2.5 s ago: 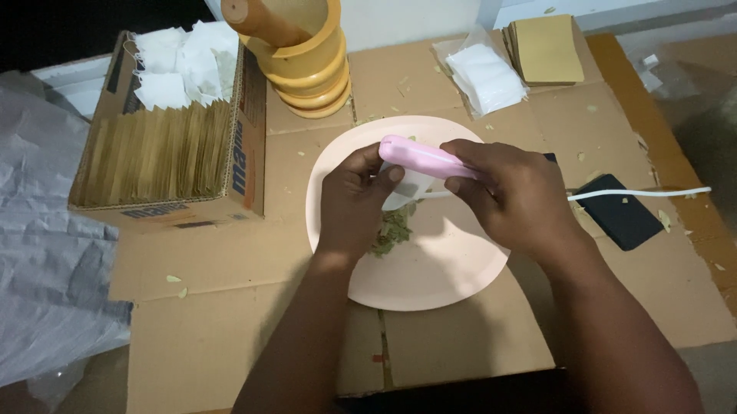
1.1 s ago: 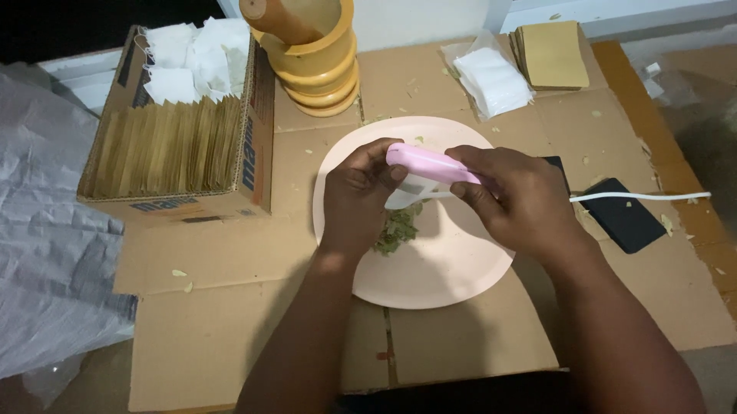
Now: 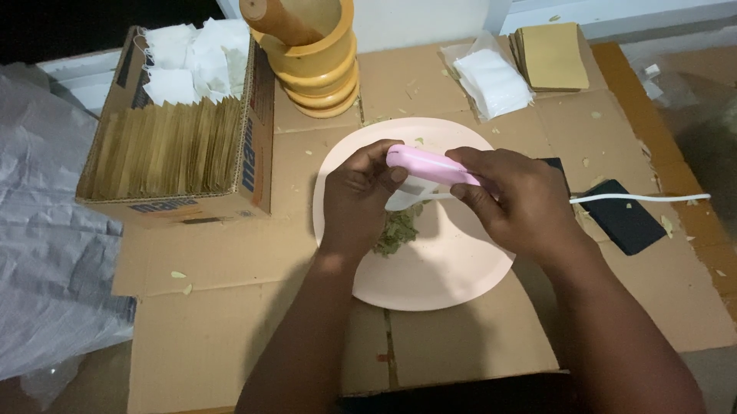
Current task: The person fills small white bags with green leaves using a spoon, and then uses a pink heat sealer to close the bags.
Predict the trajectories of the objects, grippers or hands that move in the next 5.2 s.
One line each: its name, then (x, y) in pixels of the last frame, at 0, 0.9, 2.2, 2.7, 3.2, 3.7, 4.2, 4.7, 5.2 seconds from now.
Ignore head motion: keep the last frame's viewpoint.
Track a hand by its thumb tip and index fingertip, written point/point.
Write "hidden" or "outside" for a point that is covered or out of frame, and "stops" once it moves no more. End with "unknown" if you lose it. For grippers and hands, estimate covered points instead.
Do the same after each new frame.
pink heat sealer: (456, 173) (455, 171) (457, 169) (462, 166) (461, 167) (463, 167) (480, 152) (603, 121) (594, 137)
small white tea bag: (412, 191) (412, 190) (412, 188) (417, 185) (418, 186) (418, 185) (418, 177) stops
left hand: (401, 167)/(399, 145) (401, 165)/(399, 142) (402, 164)/(399, 139) (408, 175)/(410, 161) (407, 168)/(412, 165) stops
right hand: (461, 174)/(449, 146) (460, 176)/(451, 147) (458, 173)/(450, 144) (466, 171)/(455, 142) (465, 173)/(455, 143) (466, 174)/(455, 145) (467, 174)/(471, 132) (599, 147)/(612, 121) (581, 150)/(602, 149)

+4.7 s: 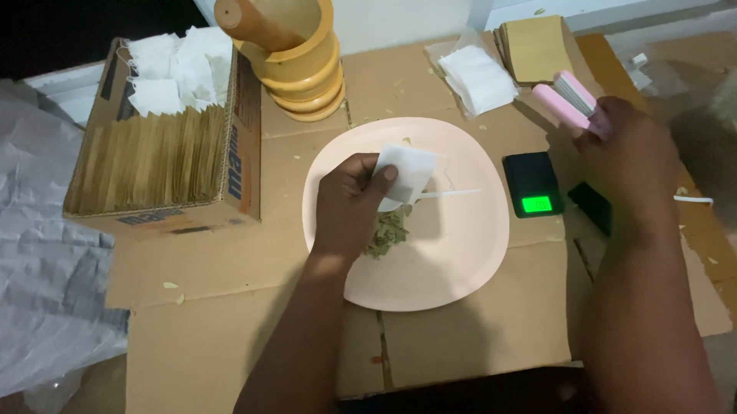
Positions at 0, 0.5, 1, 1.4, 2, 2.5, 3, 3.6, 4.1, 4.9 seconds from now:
pink heat sealer: (587, 115) (579, 132) (587, 137) stops
small white tea bag: (403, 175) (405, 175) (420, 178) (427, 180) stops
left hand: (391, 170)/(396, 166) (393, 170)/(399, 171) (401, 172)/(404, 170) (409, 176)/(408, 170) stops
right hand: (585, 141)/(597, 114) (568, 144)/(589, 142) (444, 175)/(438, 146) (445, 168)/(439, 162) stops

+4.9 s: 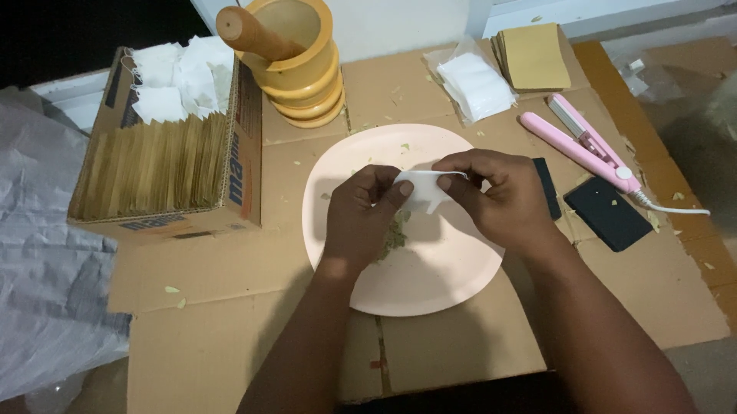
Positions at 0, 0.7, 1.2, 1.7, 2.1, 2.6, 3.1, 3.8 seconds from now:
small white tea bag: (423, 189) (377, 169) (307, 282) (317, 290) (322, 289) (326, 302) stops
brown paper envelope: (536, 56) (536, 56) (536, 56) (527, 39) (527, 43) (481, 70) (373, 163) (361, 180)
left hand: (401, 182)/(401, 180) (361, 170)/(355, 163) (293, 278)/(288, 283) (304, 290)/(304, 280) (310, 288)/(287, 257) (324, 248)/(306, 208) (372, 173)/(368, 149) (376, 186)/(363, 152)
right hand: (442, 177)/(434, 169) (531, 100)/(536, 75) (530, 106)/(541, 105) (529, 105)/(544, 94) (530, 91)/(533, 80) (529, 68)/(537, 56) (397, 164)/(396, 139) (391, 181)/(391, 164)

